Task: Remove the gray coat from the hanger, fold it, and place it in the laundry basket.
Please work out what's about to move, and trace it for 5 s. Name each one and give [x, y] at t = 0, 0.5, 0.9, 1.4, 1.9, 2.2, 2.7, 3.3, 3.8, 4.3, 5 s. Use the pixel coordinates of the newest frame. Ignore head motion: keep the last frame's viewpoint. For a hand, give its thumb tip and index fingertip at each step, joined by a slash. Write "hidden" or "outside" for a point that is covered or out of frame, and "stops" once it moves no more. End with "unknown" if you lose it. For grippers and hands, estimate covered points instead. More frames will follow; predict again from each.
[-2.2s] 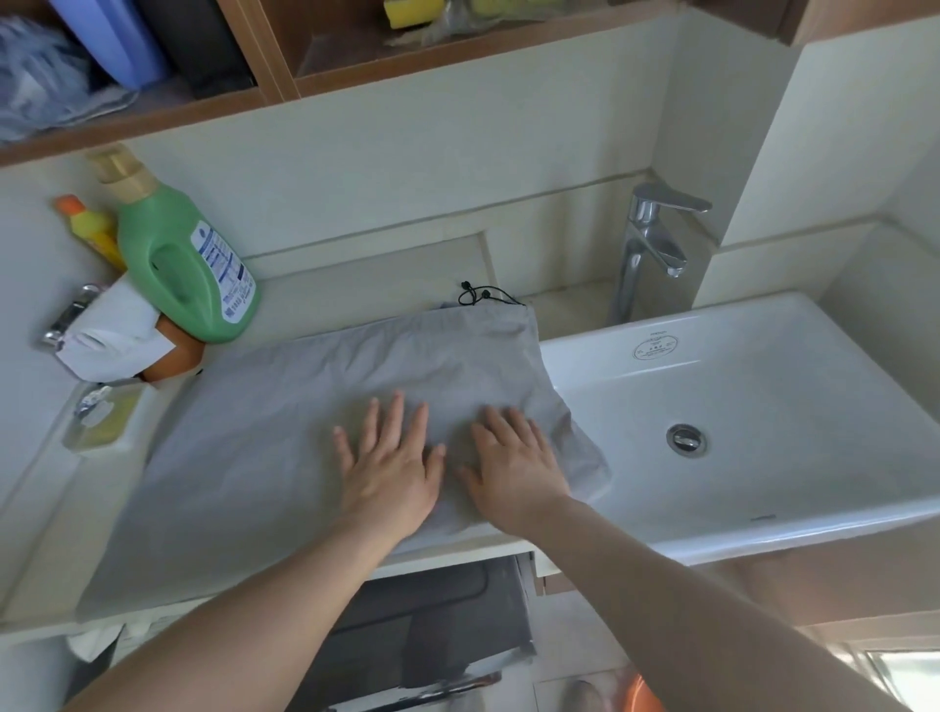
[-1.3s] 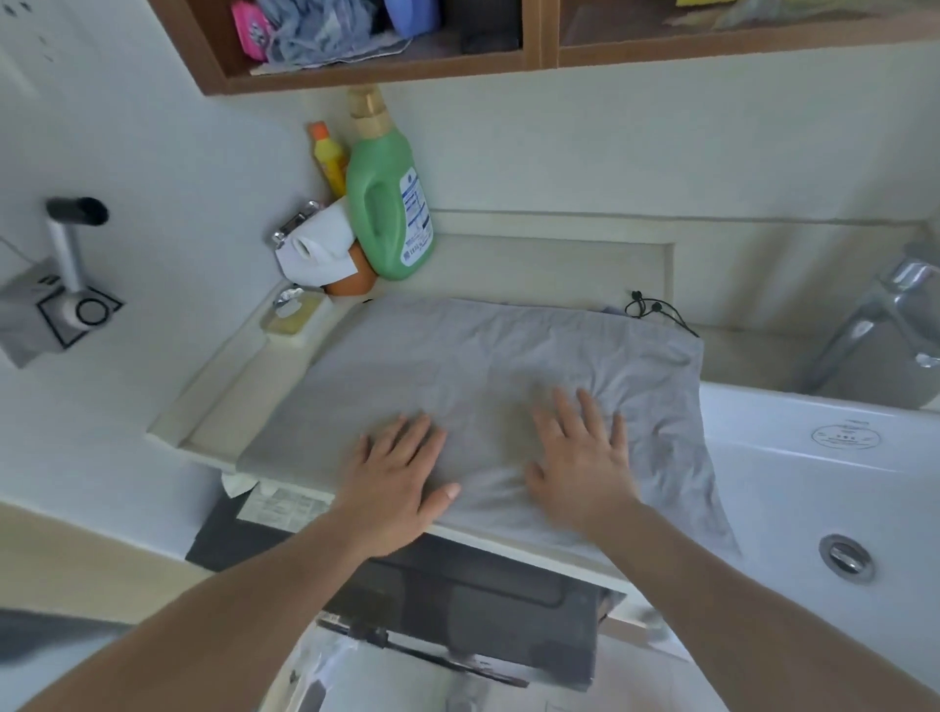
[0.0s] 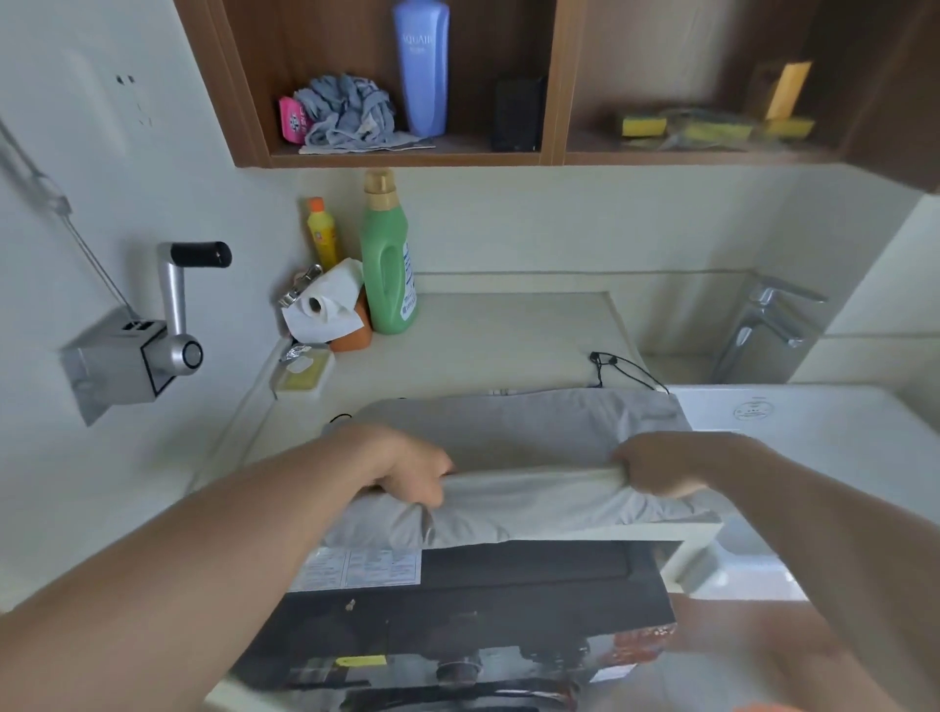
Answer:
gray coat with black drawstrings: [521, 470] [524, 466] [518, 470] [514, 464] [512, 469] [509, 470] [505, 467] [525, 469] [526, 470] [499, 466] [493, 455]
left hand: [426, 497]/[430, 499] [434, 413]/[423, 424] [437, 406]/[428, 410] [538, 440]/[527, 411] [448, 450]/[438, 419] [385, 448]/[370, 422] [536, 446]/[518, 415] [536, 444]/[521, 409] [540, 446]/[522, 410] [617, 460]/[607, 416] [584, 460]/[572, 425]
right hand: [644, 465]/[628, 482] [611, 411]/[611, 421] [581, 403]/[587, 418] [535, 406]/[526, 387] [523, 437]/[533, 409] [522, 438]/[531, 409] [544, 439]/[550, 404] [645, 423]/[661, 386] [614, 424]/[627, 402] [673, 448]/[687, 473] [683, 422]/[676, 423]

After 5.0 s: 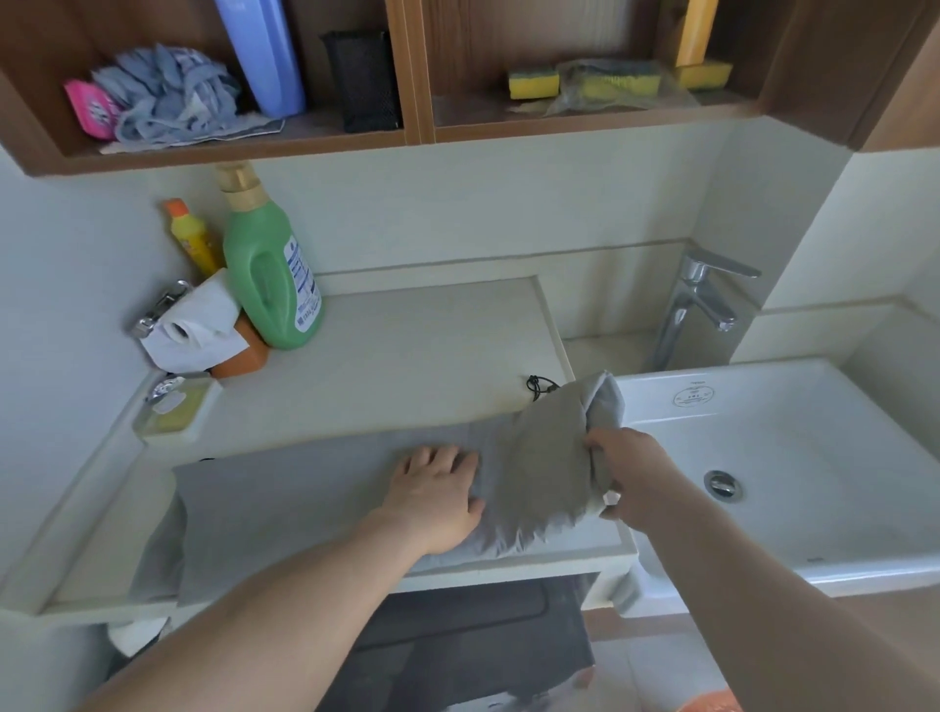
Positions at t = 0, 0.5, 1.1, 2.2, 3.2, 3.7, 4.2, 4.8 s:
gray coat with black drawstrings: [389, 492] [385, 498] [395, 491] [303, 508] [306, 514] [329, 511] [318, 507] [318, 505]
left hand: [483, 493]/[475, 449] [484, 508]/[484, 449] [495, 523]/[509, 450] [369, 471]/[363, 473] [347, 527]/[338, 495] [404, 522]/[413, 454] [388, 508]/[396, 459] [223, 548]/[145, 585]
right hand: [586, 444]/[580, 444] [511, 476]/[510, 449] [537, 470]/[526, 460] [381, 509]/[384, 509] [386, 424]/[384, 399] [447, 439]/[446, 429] [396, 441]/[390, 416] [306, 512]/[304, 475]

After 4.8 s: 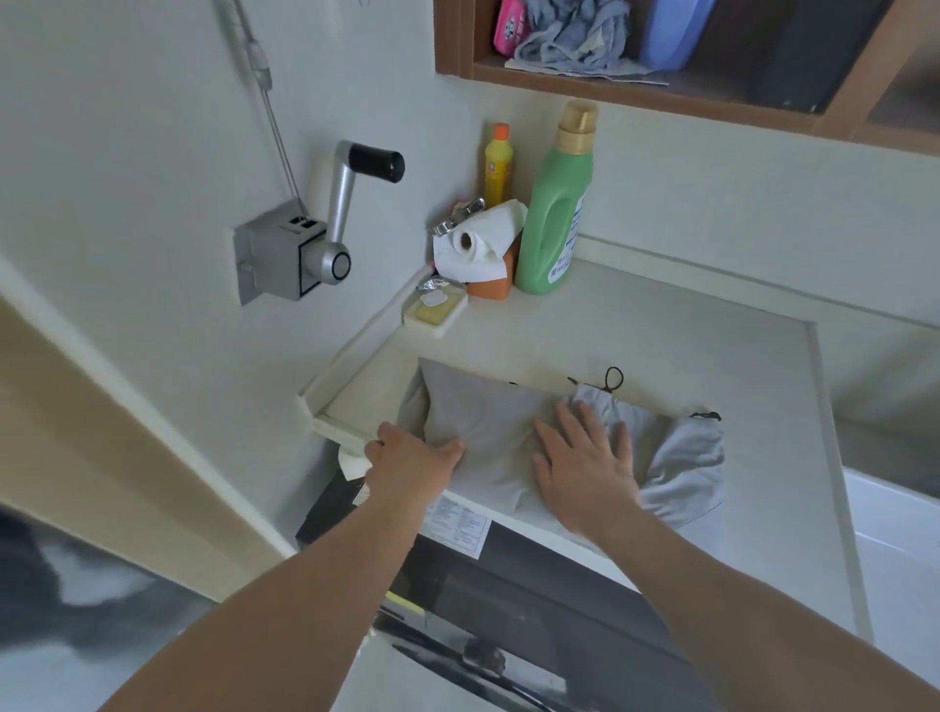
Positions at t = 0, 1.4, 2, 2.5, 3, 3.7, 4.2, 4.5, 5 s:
gray coat with black drawstrings: [543, 448] [652, 442] [666, 483] [653, 478] [647, 489] [684, 502] [892, 643] outside outside
left hand: [458, 441]/[391, 436] [609, 440]/[602, 423] [670, 475]/[692, 455] [706, 521]/[690, 484] [603, 466]/[570, 434] [655, 522]/[599, 410] [829, 633]/[880, 512] outside outside
right hand: [537, 449]/[537, 415] [603, 477]/[618, 445] [730, 464]/[730, 446] [721, 476]/[712, 443] [688, 472]/[699, 443] [739, 476]/[789, 485] outside outside outside

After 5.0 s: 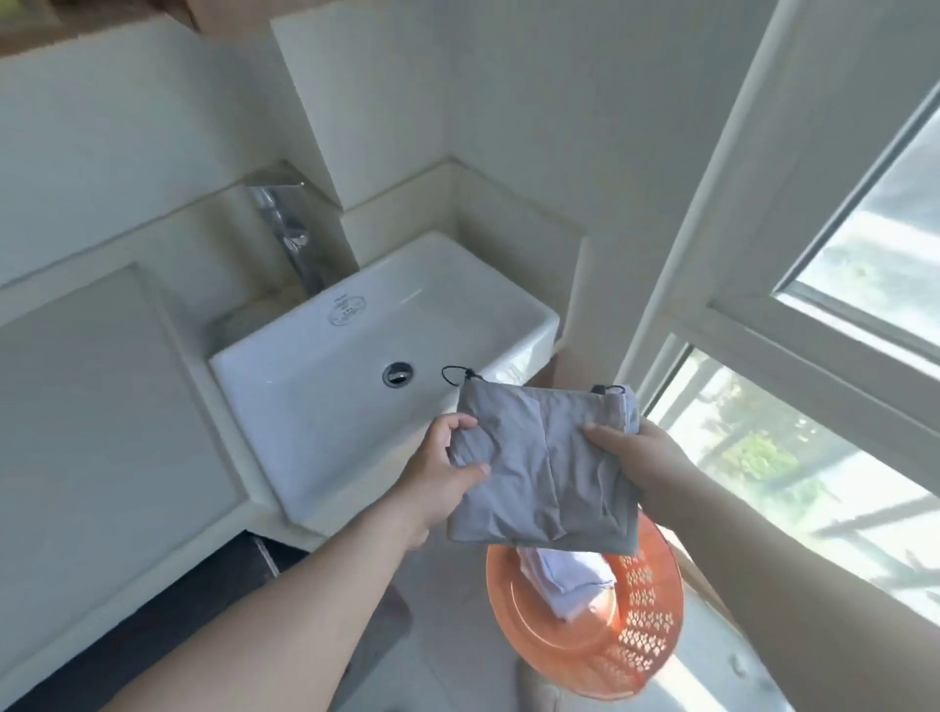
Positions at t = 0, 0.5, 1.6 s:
gray coat with black drawstrings: [543, 467] [590, 559] [564, 572]
left hand: [489, 470]/[480, 428] [549, 557]/[544, 527] [565, 596]/[551, 556]
right hand: [583, 428]/[589, 425] [627, 540]/[637, 538] [588, 589]/[580, 556]

